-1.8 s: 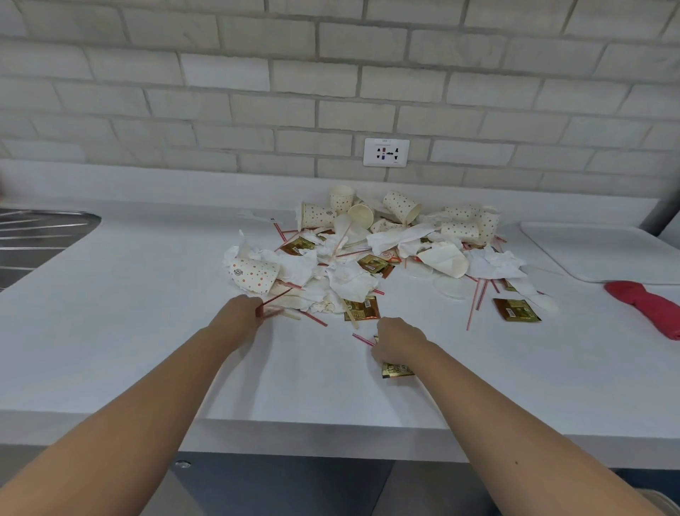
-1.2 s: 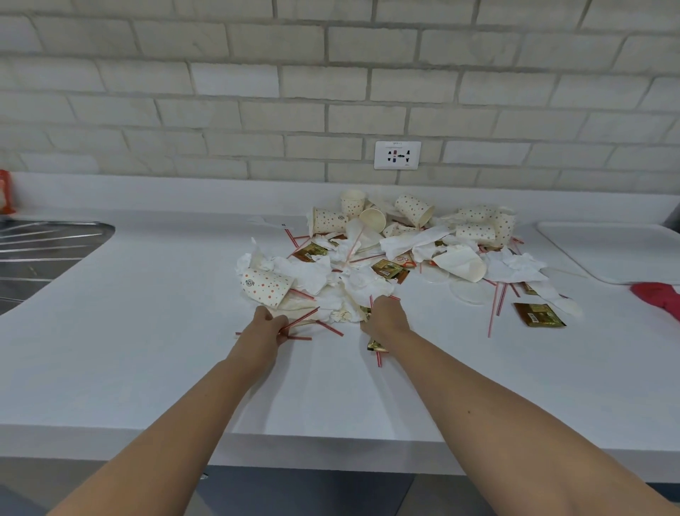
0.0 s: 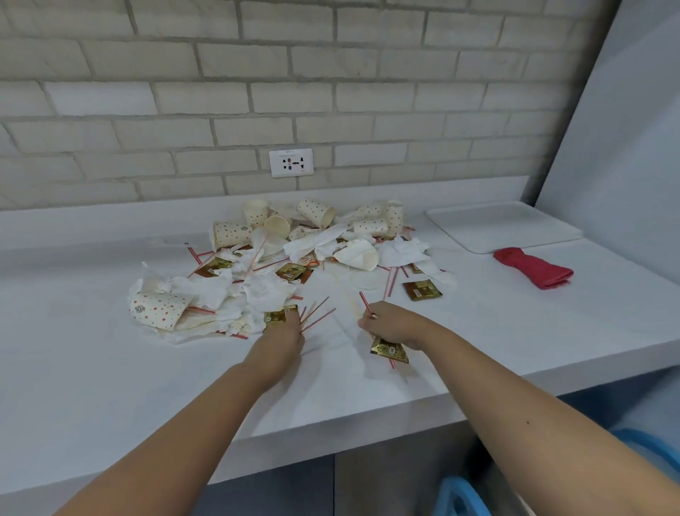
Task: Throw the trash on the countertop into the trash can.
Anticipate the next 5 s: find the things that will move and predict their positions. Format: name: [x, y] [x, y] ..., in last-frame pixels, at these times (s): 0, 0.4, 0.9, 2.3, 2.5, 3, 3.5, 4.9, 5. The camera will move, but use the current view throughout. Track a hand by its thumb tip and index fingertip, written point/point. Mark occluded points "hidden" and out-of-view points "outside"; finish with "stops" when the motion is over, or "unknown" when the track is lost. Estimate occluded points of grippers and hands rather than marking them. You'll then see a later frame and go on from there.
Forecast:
bunch of red stirrers: [312, 316] [485, 312] [594, 461] [543, 483] stops
gold sachet with stirrers: [389, 349] [546, 366] outside outside stops
wad of white napkins: [250, 298] [250, 298] [250, 298] [250, 298] [250, 298] [250, 298] [242, 295] [210, 305] [206, 308]
left hand: [298, 327]/[299, 324] [488, 324]/[489, 336] [578, 474]/[594, 480] [548, 368]/[554, 362] [483, 330]/[483, 318] [281, 301]/[288, 292] [213, 294]/[206, 275] [117, 254]/[130, 257] [121, 267]/[127, 270]
right hand: [358, 319]/[367, 328] [508, 320]/[520, 336] [645, 477]/[657, 489] [546, 361]/[552, 376] [492, 334]/[491, 342] [327, 307]/[328, 314] [274, 293]/[276, 281] [230, 275]/[243, 290] [206, 312]/[233, 301]

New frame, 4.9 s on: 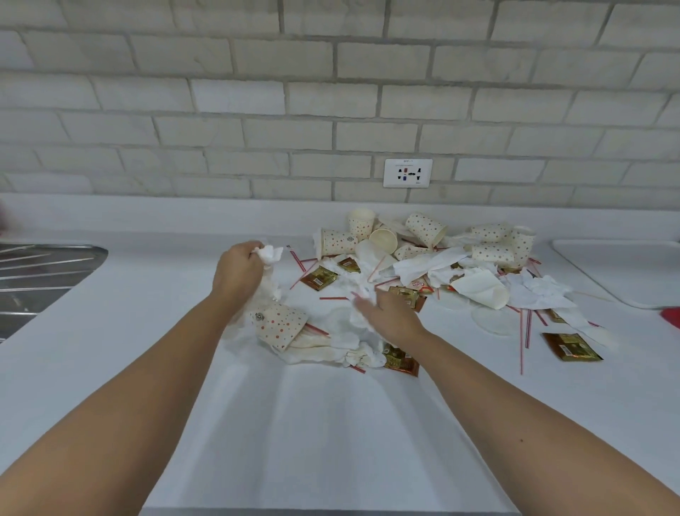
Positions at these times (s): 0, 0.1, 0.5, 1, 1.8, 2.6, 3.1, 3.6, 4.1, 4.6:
wad of white napkins: [335, 330] [327, 332] [324, 343] [397, 302] outside outside outside outside hidden hidden
left hand: [249, 260]/[263, 266] [250, 274]/[258, 280] [253, 295]/[256, 300] [341, 282]/[366, 282] outside outside outside outside [519, 350]/[525, 345] [320, 342]/[331, 307]
right hand: [355, 299]/[368, 318] [327, 336]/[349, 324] [356, 338]/[361, 334] [449, 300]/[474, 306] outside outside outside outside [543, 397]/[548, 410] [395, 341]/[398, 347]

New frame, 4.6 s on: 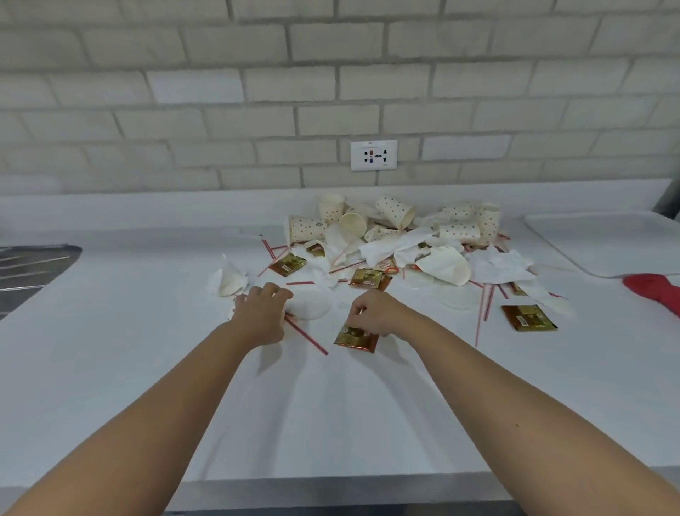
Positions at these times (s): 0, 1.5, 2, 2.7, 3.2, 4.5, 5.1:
crushed polka-dot paper cup: [242, 312] [234, 264] [265, 260] [264, 264] [291, 267] [488, 319] outside
gold sachet: [357, 337] [358, 325] [358, 325] [358, 325] [356, 339] [602, 360] outside
few red straws: [306, 335] [282, 324] [294, 333] [289, 330] [349, 310] [619, 329] outside
left hand: [278, 324]/[290, 290] [210, 269]/[217, 259] [245, 260]/[248, 242] [248, 263]/[254, 247] [280, 264]/[284, 251] [469, 289]/[470, 297] outside
right hand: [348, 319]/[351, 325] [276, 317]/[265, 302] [304, 335]/[310, 332] [310, 340]/[306, 335] [348, 343]/[368, 339] [589, 348]/[590, 360] outside

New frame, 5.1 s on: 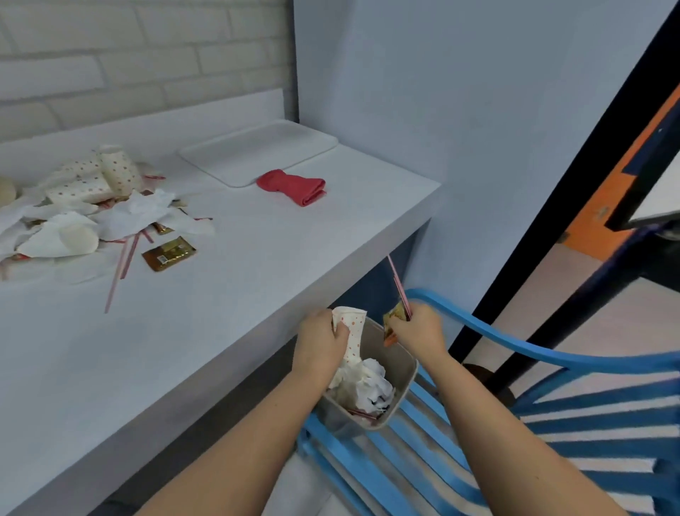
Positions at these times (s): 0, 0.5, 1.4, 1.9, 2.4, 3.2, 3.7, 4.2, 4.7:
crushed polka-dot paper cup: [348, 330] [341, 383] [333, 382] stops
gold sachet: [394, 322] [377, 361] [355, 388] stops
few red straws: [399, 287] [386, 317] hidden hidden hidden hidden hidden hidden hidden
left hand: [337, 320]/[334, 331] [337, 351]/[320, 349] [297, 282]/[302, 274] [40, 275]/[52, 283] outside outside outside outside outside
right hand: [395, 317]/[394, 327] [375, 338]/[379, 350] [311, 302]/[314, 319] [78, 293]/[91, 302] outside outside outside outside outside

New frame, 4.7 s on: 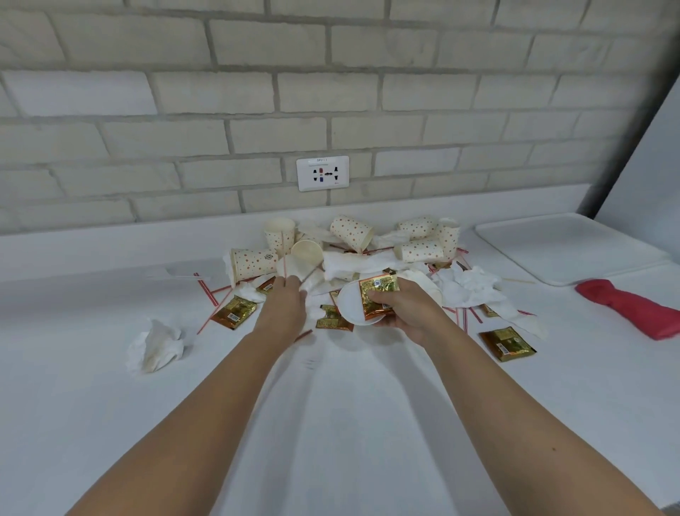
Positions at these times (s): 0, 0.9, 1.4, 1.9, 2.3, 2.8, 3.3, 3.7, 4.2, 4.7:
clear plastic lid: [358, 303] [589, 385] outside hidden hidden hidden hidden hidden hidden hidden
shiny gold sachet: [378, 295] [589, 357] outside outside outside outside hidden hidden hidden hidden
white tissue: [310, 309] [535, 352] outside outside outside outside outside stops
pair of red straws: [297, 272] [525, 301] outside outside outside outside outside outside hidden hidden
left hand: [300, 287]/[296, 283] [508, 317]/[501, 327] outside outside outside outside outside outside [480, 338]/[482, 350] [295, 311]/[299, 320]
right hand: [366, 294]/[365, 286] [579, 356]/[594, 334] outside outside outside outside outside outside [495, 373]/[494, 378] [347, 330]/[350, 334]

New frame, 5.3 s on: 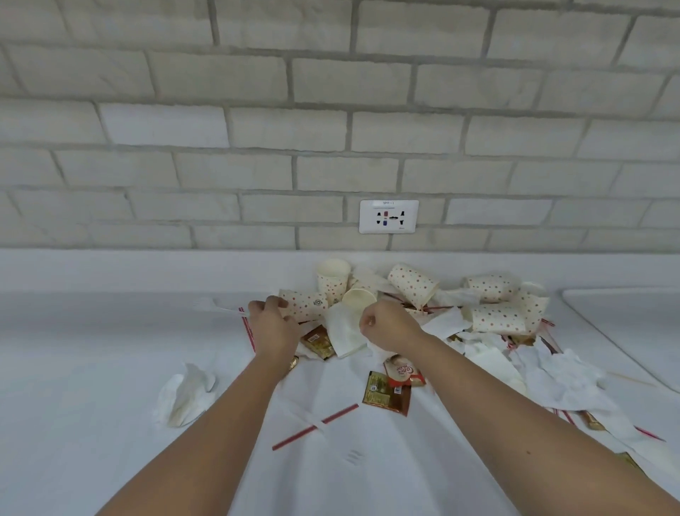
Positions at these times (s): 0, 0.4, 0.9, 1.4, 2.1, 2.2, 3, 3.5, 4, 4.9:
polka-dot paper cup: [304, 305] [296, 304] [290, 306] [399, 276] [469, 305] [490, 319] outside outside outside outside
polka-dot paper cup: [333, 280] [333, 280] [333, 280] [333, 280] [335, 252] [358, 254] outside outside outside outside
left hand: [282, 321]/[283, 304] [271, 316]/[274, 300] [256, 306]/[268, 295] [317, 272]/[312, 281] [330, 260]/[324, 254] [352, 263]/[345, 256] outside outside outside outside
right hand: [366, 323]/[363, 332] [312, 319]/[299, 282] [295, 325]/[290, 284] [381, 294]/[410, 243] [447, 325]/[486, 271] [469, 342]/[513, 284] outside outside outside outside

